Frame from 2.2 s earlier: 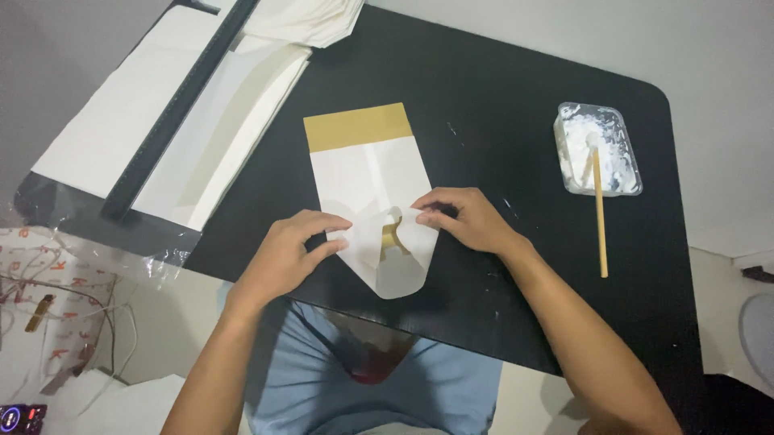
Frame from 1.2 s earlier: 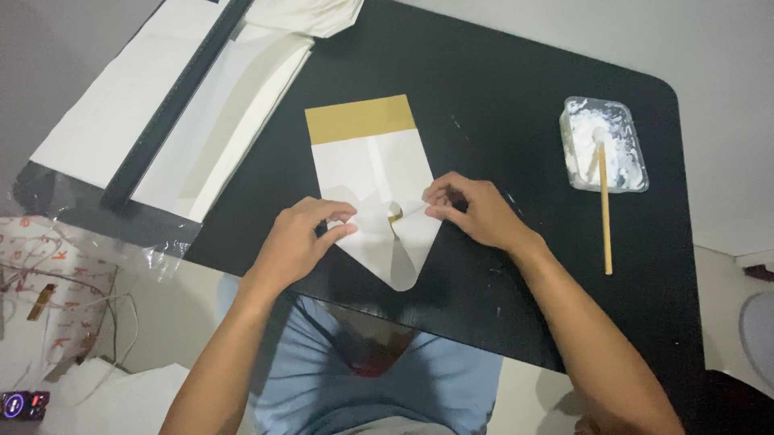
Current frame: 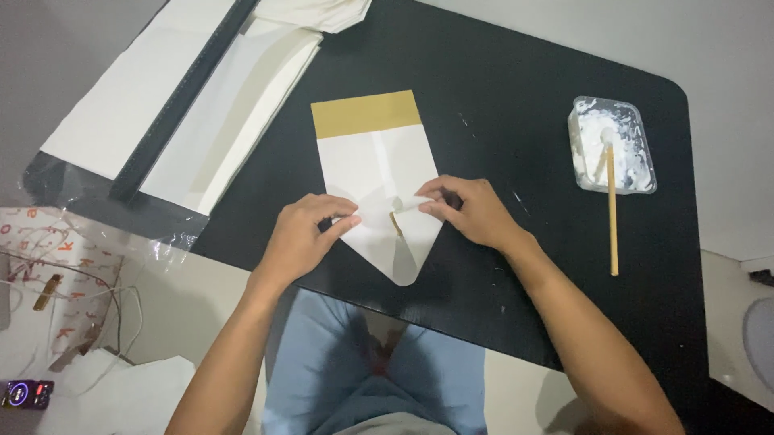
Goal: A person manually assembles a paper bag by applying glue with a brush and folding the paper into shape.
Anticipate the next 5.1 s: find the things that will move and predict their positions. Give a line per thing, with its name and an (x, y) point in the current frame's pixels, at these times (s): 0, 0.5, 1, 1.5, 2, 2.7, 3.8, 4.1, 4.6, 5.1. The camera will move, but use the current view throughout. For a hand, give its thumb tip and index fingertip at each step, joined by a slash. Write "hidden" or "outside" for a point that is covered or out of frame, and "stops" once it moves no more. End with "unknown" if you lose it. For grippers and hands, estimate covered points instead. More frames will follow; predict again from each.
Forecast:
left hand: (355, 220)/(356, 214) (353, 210)/(351, 202) (356, 207)/(356, 205) (389, 198)/(382, 163) (388, 192)/(390, 172) (362, 214)/(370, 204) (417, 211)/(423, 195) (415, 204)/(421, 195) (395, 204)/(401, 191) (349, 233)/(358, 217)
right hand: (423, 208)/(423, 193) (430, 195)/(436, 186) (424, 196)/(426, 191) (426, 198)/(427, 195) (423, 202)/(424, 197) (420, 212)/(414, 197) (423, 209)/(414, 197) (430, 203)/(417, 195) (437, 216)/(425, 197) (445, 223)/(437, 207)

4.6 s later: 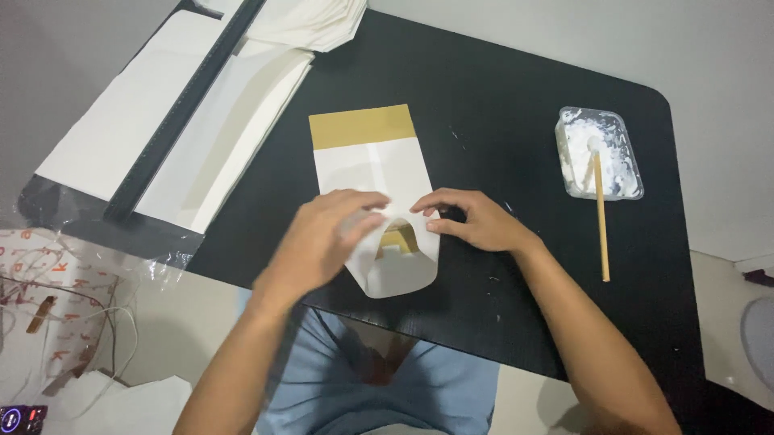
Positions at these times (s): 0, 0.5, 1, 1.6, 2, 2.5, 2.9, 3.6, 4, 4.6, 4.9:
left hand: (384, 214)/(390, 202) (341, 244)/(350, 228) (345, 223)/(351, 210) (343, 221)/(343, 210) (345, 218)/(342, 210) (346, 211)/(349, 207) (350, 206)/(353, 196) (353, 202)/(354, 187) (384, 193)/(369, 172) (376, 176)/(374, 170) (370, 173)/(370, 169)
right hand: (427, 225)/(416, 206) (435, 231)/(428, 216) (428, 213)/(427, 199) (428, 207)/(426, 201) (426, 202)/(425, 195) (424, 200)/(424, 194) (427, 197)/(423, 190) (421, 201)/(420, 189) stops

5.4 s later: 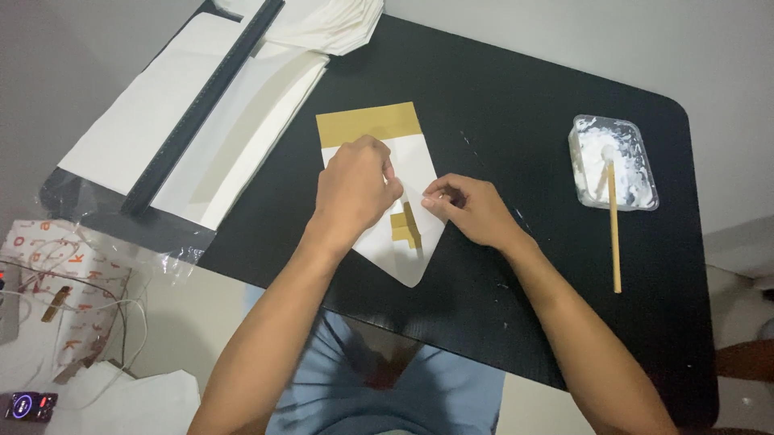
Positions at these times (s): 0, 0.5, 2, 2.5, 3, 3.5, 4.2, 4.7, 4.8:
left hand: (384, 182)/(383, 180) (389, 182)/(386, 179) (354, 218)/(355, 213) (355, 229)/(355, 217) (357, 218)/(355, 208) (359, 214)/(358, 201) (387, 192)/(376, 180) (378, 187)/(372, 180) (377, 184)/(371, 175)
right hand: (433, 203)/(429, 194) (430, 201)/(430, 194) (425, 212)/(423, 208) (423, 218)/(422, 209) (425, 224)/(424, 215) (426, 221)/(425, 213) stops

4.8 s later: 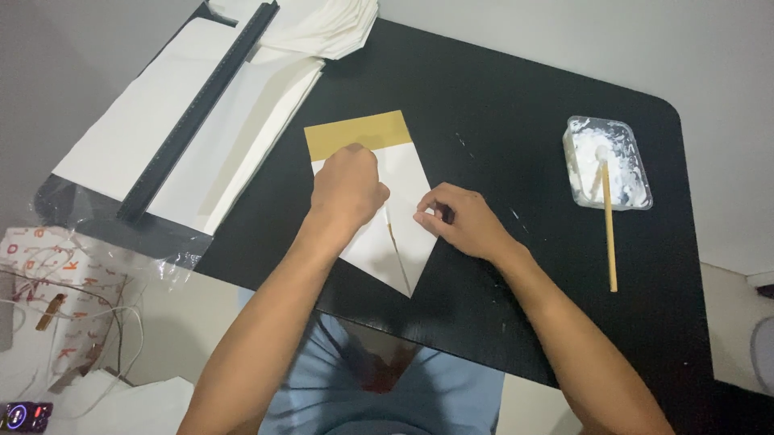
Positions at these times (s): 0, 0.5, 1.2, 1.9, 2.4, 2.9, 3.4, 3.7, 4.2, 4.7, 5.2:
left hand: (372, 184)/(366, 176) (371, 183)/(367, 173) (373, 180)/(369, 178) (350, 229)/(348, 226) (356, 238)/(353, 227) (357, 220)/(353, 218) (358, 200)/(355, 197) (366, 186)/(365, 174) (351, 237)/(353, 228) (361, 212)/(361, 202) (410, 198)/(405, 188)
right hand: (421, 217)/(422, 210) (421, 216)/(422, 211) (422, 216)/(422, 211) (422, 220)/(422, 213) (420, 223)/(422, 215) (416, 235)/(415, 223) (415, 237)/(404, 226) (418, 237)/(405, 225) (414, 232)/(407, 216) (414, 221)/(410, 208) (422, 211)/(425, 200)

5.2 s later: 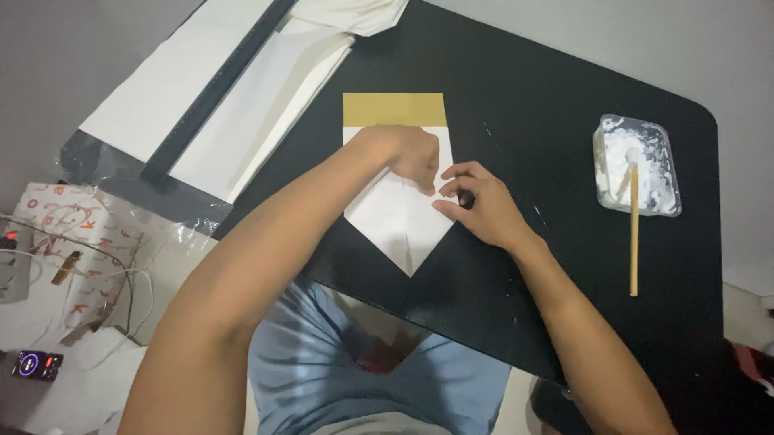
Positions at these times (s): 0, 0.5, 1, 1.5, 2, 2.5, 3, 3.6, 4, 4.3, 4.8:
left hand: (429, 193)/(424, 182) (427, 193)/(427, 183) (420, 197)/(424, 183) (426, 188)/(425, 178) (420, 179)/(419, 170) (423, 161)/(405, 165) (365, 217)/(374, 202) (362, 228)/(371, 226) (362, 233)/(372, 229) (368, 229)/(374, 223) (375, 202)/(380, 190)
right hand: (440, 207)/(444, 196) (439, 209)/(445, 201) (438, 211)/(444, 206) (440, 212)/(444, 208) (439, 211)/(442, 208) (436, 208)/(436, 195) (429, 228)/(426, 216) (423, 245)/(408, 219) (419, 250)/(403, 225) (416, 242)/(409, 224) (427, 216)/(423, 191)

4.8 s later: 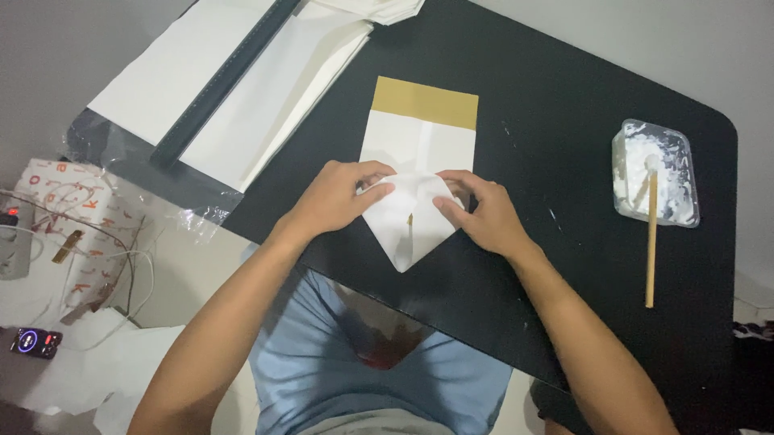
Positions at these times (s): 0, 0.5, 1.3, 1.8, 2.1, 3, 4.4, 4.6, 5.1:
white paper bag with tan band: (416, 168) (413, 178) (411, 192) (410, 190) (414, 188) (414, 189) (419, 188) (421, 184) (420, 178)
left hand: (387, 187)/(392, 174) (389, 198)/(398, 189) (394, 206)/(399, 207) (393, 198)/(397, 197) (402, 194)/(407, 192) (405, 221)/(408, 201) (416, 279)/(391, 252) (398, 269)/(391, 262) (381, 252)/(369, 236)
right hand: (439, 203)/(436, 177) (431, 214)/(422, 184) (427, 219)/(418, 205) (430, 201)/(423, 194) (431, 196)/(425, 189) (432, 218)/(431, 198) (445, 281)/(472, 263) (445, 280)/(458, 269) (431, 277)/(463, 261)

